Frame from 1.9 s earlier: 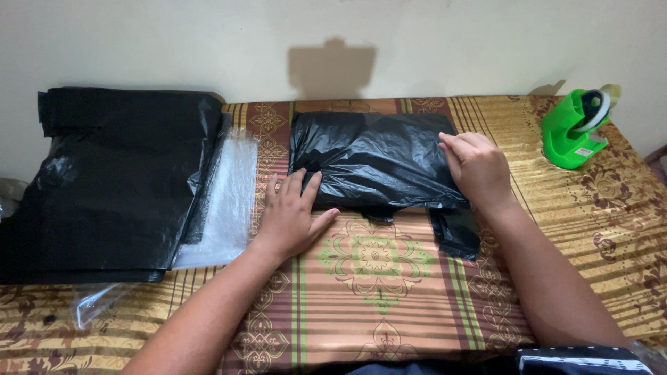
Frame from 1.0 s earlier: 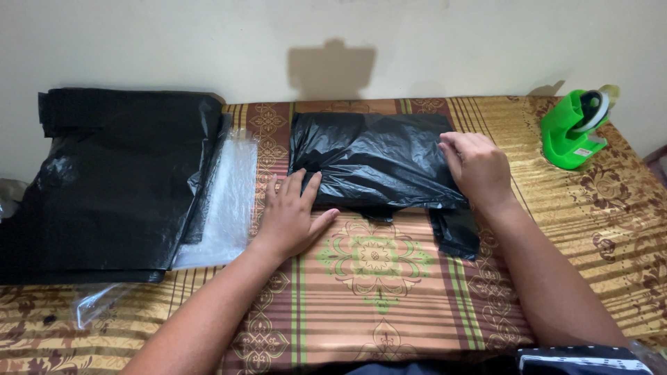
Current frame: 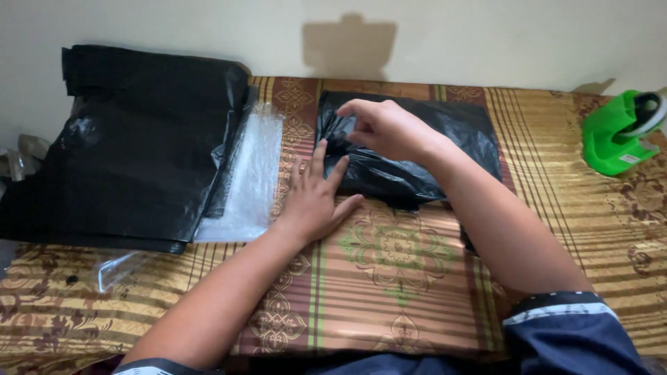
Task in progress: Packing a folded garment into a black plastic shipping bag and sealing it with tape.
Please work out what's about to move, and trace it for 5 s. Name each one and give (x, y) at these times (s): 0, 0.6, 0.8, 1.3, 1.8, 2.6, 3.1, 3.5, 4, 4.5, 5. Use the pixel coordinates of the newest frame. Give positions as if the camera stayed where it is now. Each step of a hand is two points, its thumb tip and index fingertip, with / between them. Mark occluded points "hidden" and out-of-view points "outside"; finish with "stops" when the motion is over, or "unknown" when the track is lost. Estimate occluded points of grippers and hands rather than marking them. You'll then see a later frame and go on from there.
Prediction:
strip of clear tape: (343, 125) (330, 118) (328, 122) (322, 130) (325, 129) (328, 129) (331, 136) (331, 136) hidden hidden hidden
left hand: (362, 199)/(345, 161) (361, 199)/(345, 160) (363, 203)/(345, 160) (364, 207)/(346, 161) (363, 206)/(347, 159) (366, 206)/(346, 162) (363, 212)/(344, 161) (362, 213)/(344, 161) (390, 204)/(393, 159) (479, 240)/(487, 239) (431, 276)/(445, 263)
right hand: (353, 138)/(343, 116) (346, 136)/(331, 104) (343, 142)/(327, 109) (336, 146)/(319, 116) (340, 146)/(324, 115) (333, 145)/(330, 114) (348, 149)/(367, 109) (401, 127)/(414, 87) (620, 133)/(629, 134) (488, 189)/(494, 158) (443, 223)/(447, 186)

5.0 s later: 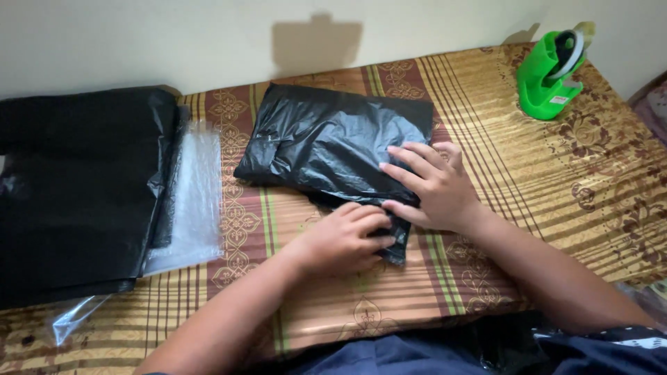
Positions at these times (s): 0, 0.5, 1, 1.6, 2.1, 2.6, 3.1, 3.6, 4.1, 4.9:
black plastic-wrapped parcel: (337, 146) (337, 146) (342, 144) (337, 140) (336, 139) (335, 140) (332, 140) (338, 140) (320, 141) (310, 148)
left hand: (381, 256)/(391, 240) (387, 252)/(388, 247) (389, 252)/(391, 245) (387, 211)/(392, 204) (372, 200)/(380, 194) (373, 206)/(380, 172) (427, 195)/(411, 157) (447, 184)/(416, 170) (360, 223)/(369, 202) (328, 215)/(344, 195)
right hand: (384, 202)/(380, 165) (386, 201)/(370, 182) (395, 183)/(378, 166) (392, 251)/(388, 204) (383, 229)/(391, 222) (414, 144)/(413, 141) (415, 146)/(413, 142) (551, 79)/(564, 70) (557, 75)/(562, 91) (570, 88)/(575, 93)

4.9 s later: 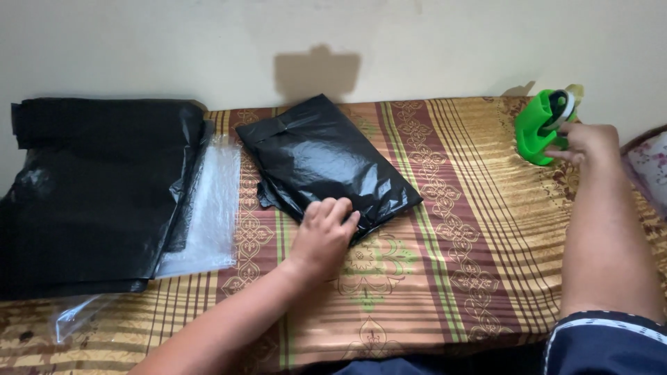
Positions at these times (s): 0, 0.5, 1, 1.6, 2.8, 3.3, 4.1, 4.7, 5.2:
strip of clear tape: hidden hidden hidden hidden (564, 137) (564, 138) (567, 137) (533, 127) (449, 147)
left hand: (340, 227)/(356, 210) (353, 230)/(356, 211) (352, 230)/(360, 209) (352, 230)/(359, 210) (351, 228)/(358, 212) (351, 228)/(359, 211) (351, 228)/(357, 212) (349, 227)/(356, 210) (356, 222)/(361, 206)
right hand: (560, 128)/(565, 133) (566, 120)/(568, 131) (575, 139)/(575, 140) (562, 131)/(568, 140) (560, 143)/(558, 165) (563, 143)/(564, 163) (587, 140)/(588, 144) (537, 123)/(536, 123) (453, 152)/(451, 147)

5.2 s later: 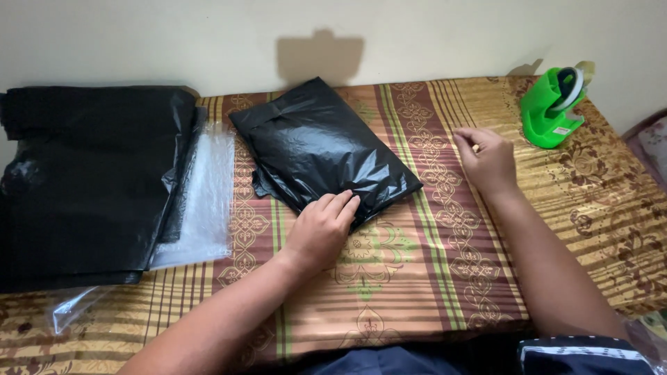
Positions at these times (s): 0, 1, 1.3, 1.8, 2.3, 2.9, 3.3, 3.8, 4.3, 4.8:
strip of clear tape: (452, 133) (360, 185) (359, 186) (358, 190) (358, 190) (356, 191) (355, 191) (353, 193) (360, 200) (362, 199)
left hand: (354, 212)/(360, 195) (367, 229)/(360, 196) (366, 229)/(359, 199) (366, 231)/(359, 201) (363, 233)/(363, 200) (364, 233)/(363, 201) (364, 235)/(364, 202) (364, 238)/(352, 186) (363, 236)/(359, 192) (367, 246)/(360, 192)
right hand: (455, 138)/(454, 133) (368, 185)/(364, 184) (367, 187)/(362, 183) (366, 191)/(362, 189) (366, 193)/(364, 197) (362, 195)/(365, 200) (360, 194)/(365, 199) (358, 194)/(370, 202) (370, 204)/(392, 213) (374, 188)/(394, 199)

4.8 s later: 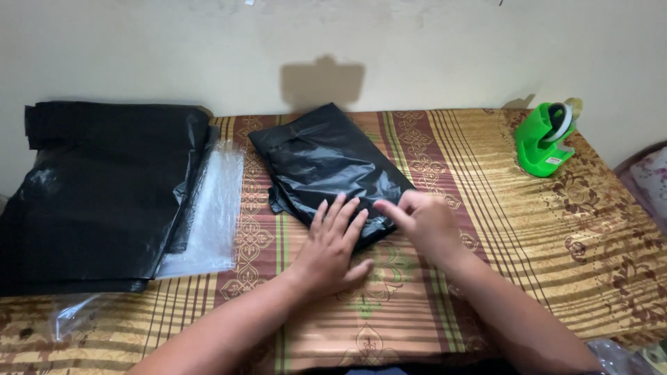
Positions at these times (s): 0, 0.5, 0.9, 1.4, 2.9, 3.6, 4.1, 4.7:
black plastic-wrapped parcel: (335, 174) (334, 179) (331, 191) (327, 194) (325, 189) (345, 195) (348, 189) (347, 183)
left hand: (370, 264)/(365, 211) (292, 202)/(263, 177) (254, 190)/(255, 182) (275, 195)/(263, 200) (257, 183)/(272, 174) (288, 233)/(310, 188) (292, 222)/(308, 185) (303, 192)/(287, 170)
right hand: (378, 208)/(397, 219) (394, 193)/(402, 172) (409, 204)/(394, 182) (389, 229)/(378, 185) (390, 210)/(368, 189) (391, 226)/(380, 186) (386, 215)/(380, 188) (388, 192)/(391, 168)

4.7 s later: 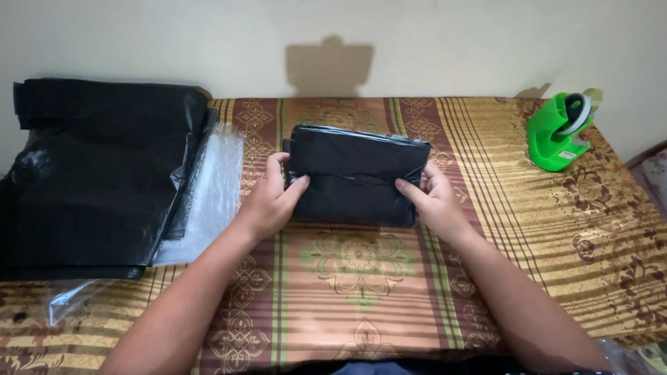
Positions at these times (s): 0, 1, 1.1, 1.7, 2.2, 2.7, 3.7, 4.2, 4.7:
black plastic-wrapped parcel: (354, 175) (342, 200) (341, 199) (338, 200) (336, 201) (338, 218) stops
left hand: (308, 183)/(292, 159) (294, 197)/(262, 167) (297, 195)/(261, 168) (288, 177)/(246, 175) (261, 211)/(269, 201) (333, 164)/(325, 145) (333, 166)/(313, 193) stops
right hand: (396, 185)/(400, 160) (319, 160)/(326, 163) (320, 161)/(327, 172) (320, 162)/(336, 179) (324, 163)/(341, 179) (326, 180)/(340, 182) (328, 195)/(358, 192) (328, 190)/(357, 197) (326, 193)/(356, 198)

